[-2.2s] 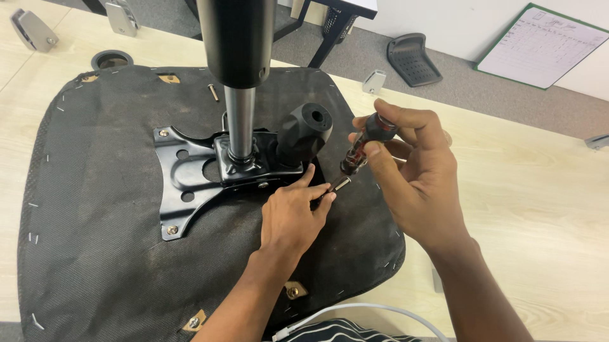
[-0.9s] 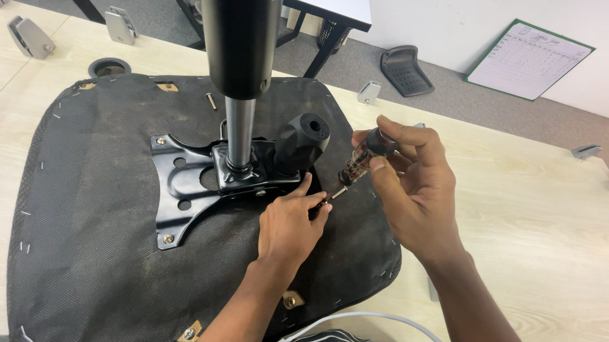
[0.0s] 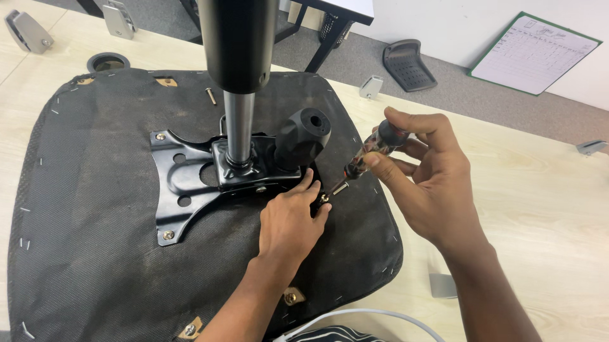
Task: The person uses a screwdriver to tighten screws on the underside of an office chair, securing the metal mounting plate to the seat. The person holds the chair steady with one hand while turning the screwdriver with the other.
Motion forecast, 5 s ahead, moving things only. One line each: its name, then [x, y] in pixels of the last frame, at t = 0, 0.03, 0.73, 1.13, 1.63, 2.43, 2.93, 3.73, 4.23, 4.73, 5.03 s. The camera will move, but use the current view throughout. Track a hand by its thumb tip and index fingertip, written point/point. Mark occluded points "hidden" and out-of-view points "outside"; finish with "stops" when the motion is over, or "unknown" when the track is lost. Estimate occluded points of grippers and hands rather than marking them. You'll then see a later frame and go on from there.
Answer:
red and black screwdriver: [368, 155] [368, 154] [361, 158] [361, 160] [363, 160] [353, 160] [351, 156] [359, 156] [364, 161] [363, 156] [358, 156]
right hand: [373, 159]/[387, 122] [374, 158]/[388, 121] [385, 157]/[384, 117] [371, 157]/[387, 117] [388, 147]/[404, 128] [366, 153]/[387, 135] [369, 152]/[382, 129] [374, 149]/[391, 120] [378, 153]/[390, 122] [378, 144]/[395, 109] [379, 146]/[390, 116]

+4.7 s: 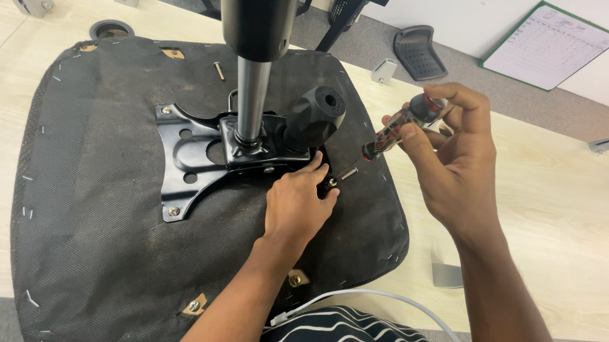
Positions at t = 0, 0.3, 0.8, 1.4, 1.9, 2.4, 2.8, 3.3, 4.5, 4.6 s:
red and black screwdriver: [385, 138] [380, 138] [376, 139] [374, 136] [375, 136] [375, 140] [368, 136] [375, 136] stops
left hand: [333, 193]/[324, 167] [334, 193]/[325, 167] [334, 193]/[326, 166] [335, 193]/[326, 165] [335, 192]/[326, 164] [336, 193]/[328, 169] [336, 193]/[328, 169] [336, 192]/[327, 169] [333, 188]/[330, 183] [333, 188]/[330, 183]
right hand: [402, 127]/[424, 89] [403, 128]/[419, 96] [385, 128]/[412, 99] [393, 132]/[407, 105] [401, 133]/[415, 98] [388, 140]/[408, 109] [389, 133]/[396, 100] [402, 136]/[407, 95] [388, 136]/[404, 100] [384, 135]/[403, 100]

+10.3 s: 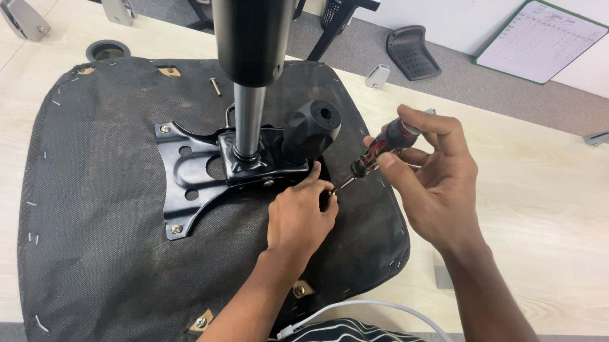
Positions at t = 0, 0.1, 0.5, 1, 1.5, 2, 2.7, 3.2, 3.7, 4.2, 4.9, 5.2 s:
right hand: [386, 153]/[399, 118] [390, 155]/[395, 123] [381, 150]/[392, 115] [387, 144]/[397, 98] [379, 147]/[396, 111] [390, 143]/[405, 110] [376, 147]/[397, 121] [396, 138]/[414, 111] [385, 149]/[404, 124] [386, 145]/[404, 116] [395, 144]/[417, 124] [407, 152]/[422, 120]

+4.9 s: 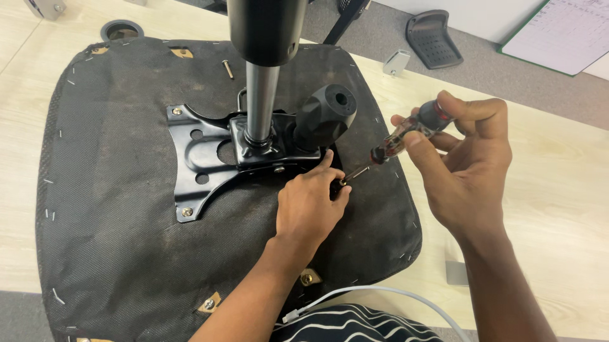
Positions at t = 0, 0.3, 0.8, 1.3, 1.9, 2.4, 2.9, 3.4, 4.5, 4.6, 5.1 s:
red and black screwdriver: [394, 143] [398, 141] [395, 144] [385, 144] [386, 137] [390, 135] [390, 135] [389, 132] [375, 133] [376, 134] [382, 133]
left hand: [347, 189]/[337, 180] [346, 189]/[338, 180] [344, 190]/[336, 168] [343, 190]/[337, 166] [342, 190]/[337, 167] [341, 190]/[337, 167] [341, 190]/[338, 167] [344, 186]/[341, 176] [343, 185]/[338, 181] [343, 185]/[338, 181] [343, 184]/[337, 174]
right hand: [413, 132]/[438, 111] [425, 140]/[444, 107] [409, 136]/[428, 98] [399, 133]/[417, 99] [401, 127]/[431, 90] [413, 129]/[435, 92] [413, 128]/[432, 97] [416, 128]/[430, 99] [399, 127]/[409, 92] [395, 124]/[413, 86] [410, 130]/[415, 90]

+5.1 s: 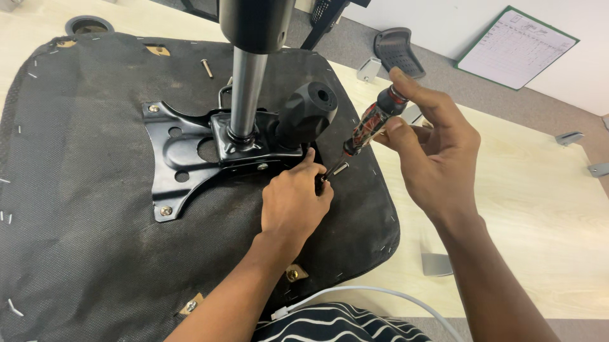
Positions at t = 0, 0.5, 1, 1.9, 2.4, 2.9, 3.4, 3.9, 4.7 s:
right hand: [393, 125]/[396, 88] [387, 123]/[402, 93] [382, 130]/[392, 98] [379, 125]/[395, 93] [375, 135]/[381, 97] [368, 129]/[373, 88] [390, 132]/[400, 99] [382, 135]/[388, 102] [379, 131]/[404, 107]

